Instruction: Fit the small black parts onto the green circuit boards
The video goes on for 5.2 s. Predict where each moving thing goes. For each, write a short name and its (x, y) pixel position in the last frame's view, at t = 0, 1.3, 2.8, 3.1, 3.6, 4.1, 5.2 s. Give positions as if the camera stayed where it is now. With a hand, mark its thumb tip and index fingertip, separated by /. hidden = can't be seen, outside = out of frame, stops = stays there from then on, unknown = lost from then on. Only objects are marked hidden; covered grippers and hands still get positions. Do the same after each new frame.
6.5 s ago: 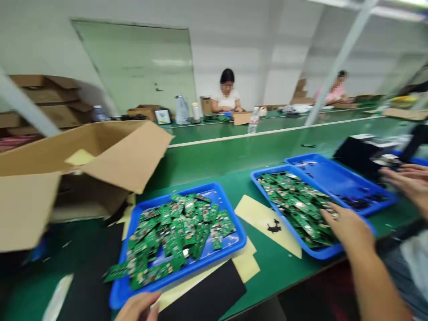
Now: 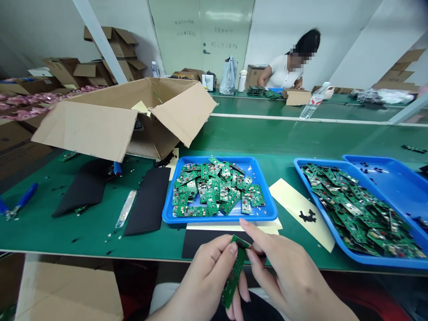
green circuit board: (233, 271) (232, 273) (231, 254) (237, 263) (239, 245) (229, 253) (236, 261)
small black foam strip: (243, 243) (240, 247) (244, 269) (243, 263) (240, 243) (231, 234) hidden
left hand: (245, 241)/(248, 265) (246, 250)/(241, 281) (220, 253)/(234, 237) (239, 275)/(241, 244) (250, 262)/(262, 242) (234, 235)/(243, 240) (225, 254)/(232, 243)
right hand: (256, 251)/(240, 221) (254, 246)/(237, 231) (260, 284)/(257, 299) (249, 275)/(258, 289) (253, 243)/(251, 265) (245, 244)/(240, 259) unknown

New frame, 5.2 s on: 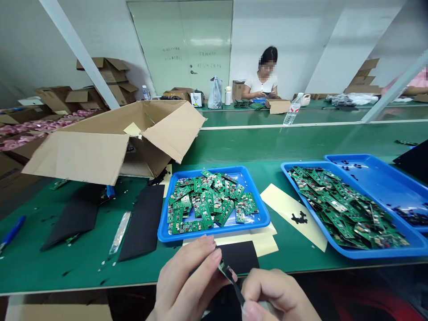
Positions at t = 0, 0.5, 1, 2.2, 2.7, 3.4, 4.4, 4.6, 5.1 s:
green circuit board: (225, 271) (224, 268) (228, 275) (233, 268) (231, 274) (232, 270) (223, 260) (225, 259) (239, 267)
small black foam strip: hidden hidden hidden (234, 286) (233, 286) (233, 280) (225, 251) hidden hidden
left hand: (217, 266)/(220, 254) (223, 281)/(222, 258) (232, 297)/(228, 262) (232, 285)/(229, 255) (232, 298)/(230, 264) (233, 300)/(232, 264) (221, 254)/(235, 263) (225, 252)/(229, 284) (239, 269)/(243, 295)

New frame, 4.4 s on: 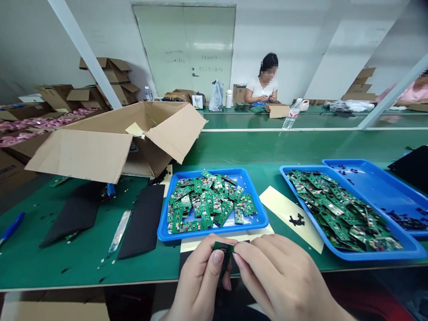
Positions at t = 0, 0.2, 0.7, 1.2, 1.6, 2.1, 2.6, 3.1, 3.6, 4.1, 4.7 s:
green circuit board: (224, 256) (225, 255) (238, 264) (241, 269) (229, 260) (232, 261) (236, 265) (237, 267) (238, 269) (235, 266) (237, 274)
small black foam strip: (225, 248) hidden hidden hidden (243, 273) (239, 269) (241, 271) (248, 277) (244, 273) (240, 266) hidden
left hand: (222, 250)/(235, 259) (226, 249)/(229, 280) (239, 265)/(242, 291) (229, 273)/(244, 251) (210, 256)/(233, 252) (229, 269)/(235, 243) (241, 278)/(239, 248) (239, 276)/(234, 246) (241, 281)/(236, 250) (250, 298)/(246, 254) (230, 266)/(242, 252)
right hand: (243, 258)/(235, 261) (250, 251)/(237, 246) (257, 249)/(238, 225) (264, 204)/(256, 230) (245, 291)/(246, 293) (245, 281)/(248, 299) (244, 279)/(250, 303) (250, 287)/(267, 305) (246, 289)/(263, 305) (247, 284)/(257, 291) (245, 258)/(249, 281)

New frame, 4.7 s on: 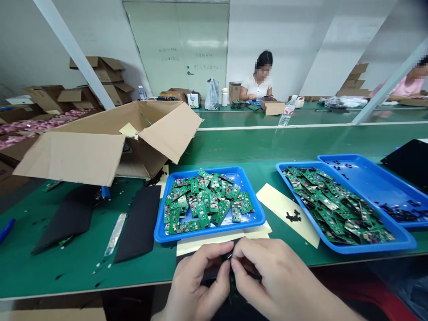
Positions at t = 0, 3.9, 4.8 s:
green circuit board: (231, 275) (217, 302) (217, 277)
left hand: (225, 266)/(236, 252) (221, 300)/outside unknown
right hand: (240, 258)/(244, 280) (240, 291)/(222, 292) (240, 278)/(247, 287)

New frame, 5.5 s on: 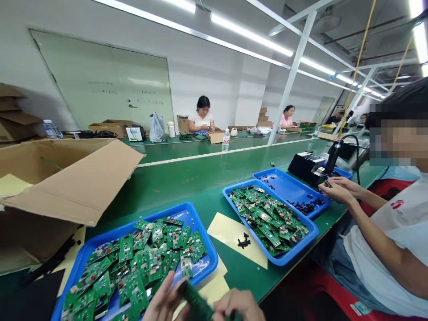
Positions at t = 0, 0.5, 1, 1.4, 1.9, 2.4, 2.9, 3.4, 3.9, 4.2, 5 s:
green circuit board: hidden hidden (129, 300) outside outside outside outside outside outside outside outside

